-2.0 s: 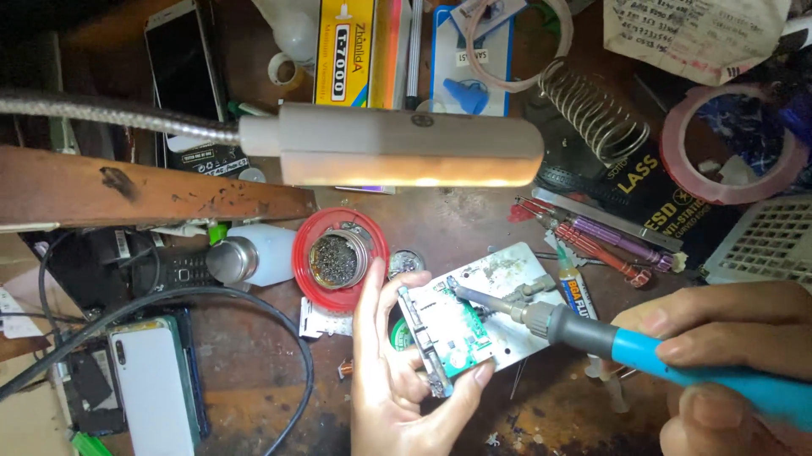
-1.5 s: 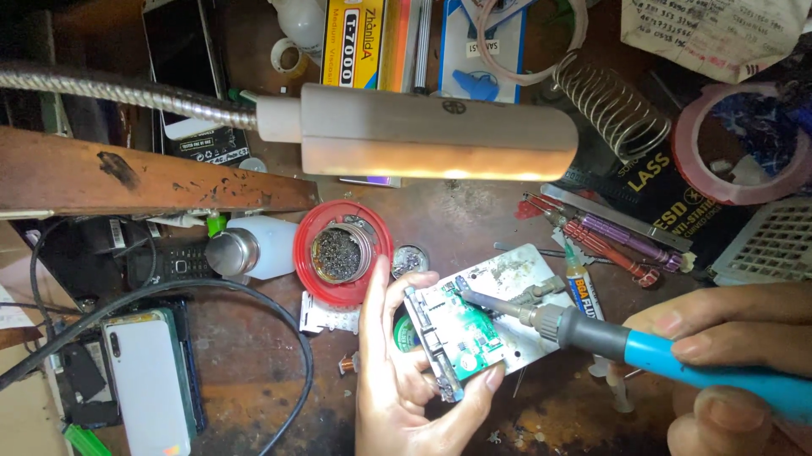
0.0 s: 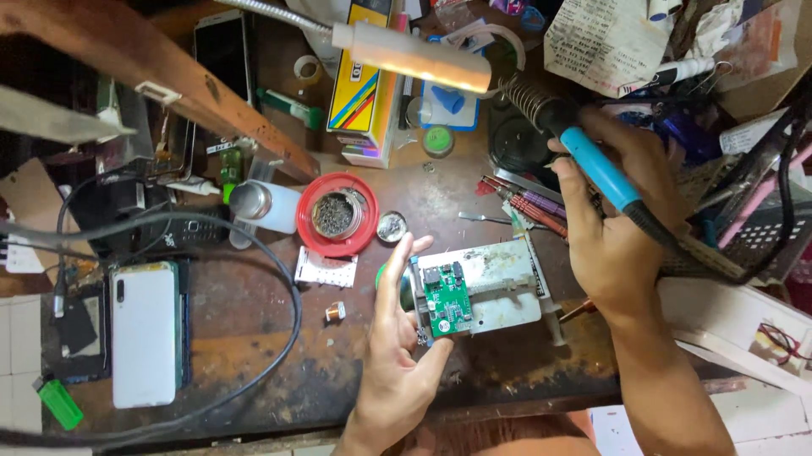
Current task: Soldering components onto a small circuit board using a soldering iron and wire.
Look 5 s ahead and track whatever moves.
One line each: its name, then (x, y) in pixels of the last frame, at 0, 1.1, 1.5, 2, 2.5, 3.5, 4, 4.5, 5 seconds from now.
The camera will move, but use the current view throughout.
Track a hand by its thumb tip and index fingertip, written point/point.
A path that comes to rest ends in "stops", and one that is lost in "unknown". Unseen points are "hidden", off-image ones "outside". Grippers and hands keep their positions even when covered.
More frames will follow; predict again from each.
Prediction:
green circuit board clamped in a metal holder: (475, 290) (475, 247) (449, 198) (439, 194) (450, 168) (479, 156) (475, 165) (476, 171) (485, 123)
left hand: (453, 338)/(401, 235) (444, 272)/(437, 209) (401, 234)/(388, 143) (407, 261)/(372, 190) (391, 219)/(388, 208) (462, 236)/(434, 226) (456, 238)/(433, 214) (469, 260)/(438, 223) unknown
right hand: (554, 158)/(575, 126) (458, 282)/(471, 215) (435, 229)/(456, 140) (416, 232)/(424, 144) (463, 174)/(456, 162) (560, 103)/(493, 128) (563, 98)/(498, 139) (566, 99)/(497, 149) (565, 92)/(500, 143)

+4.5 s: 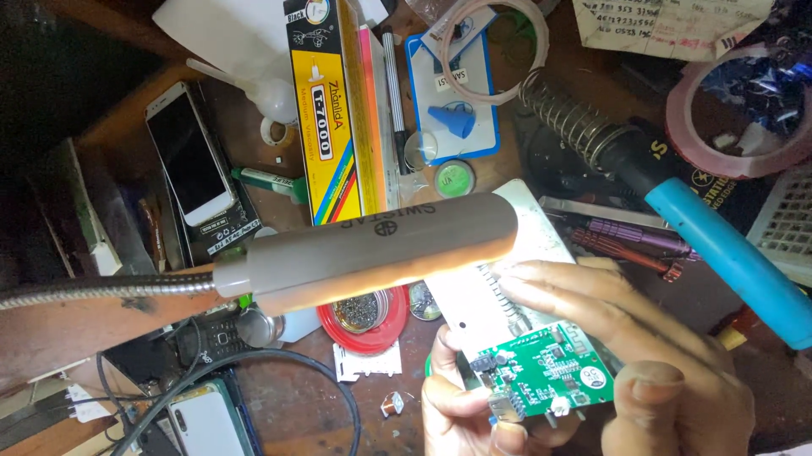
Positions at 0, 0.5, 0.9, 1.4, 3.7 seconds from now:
green circuit board clamped in a metal holder: (511, 314) (514, 308) (498, 329) (498, 323) (463, 303)
right hand: (649, 345)/(536, 290) (646, 334)/(540, 290) (576, 286)/(509, 279) (595, 273)/(512, 288) (549, 282)/(492, 258)

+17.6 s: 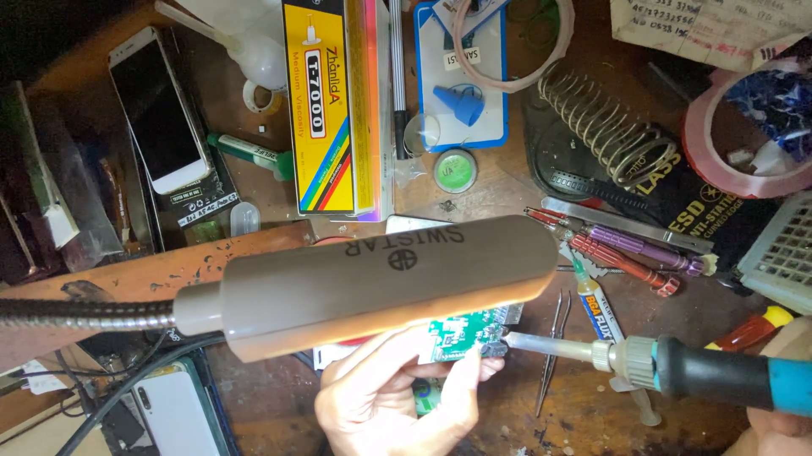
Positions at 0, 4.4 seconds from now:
right hand: (809, 399)/outside (765, 345)/(759, 375)

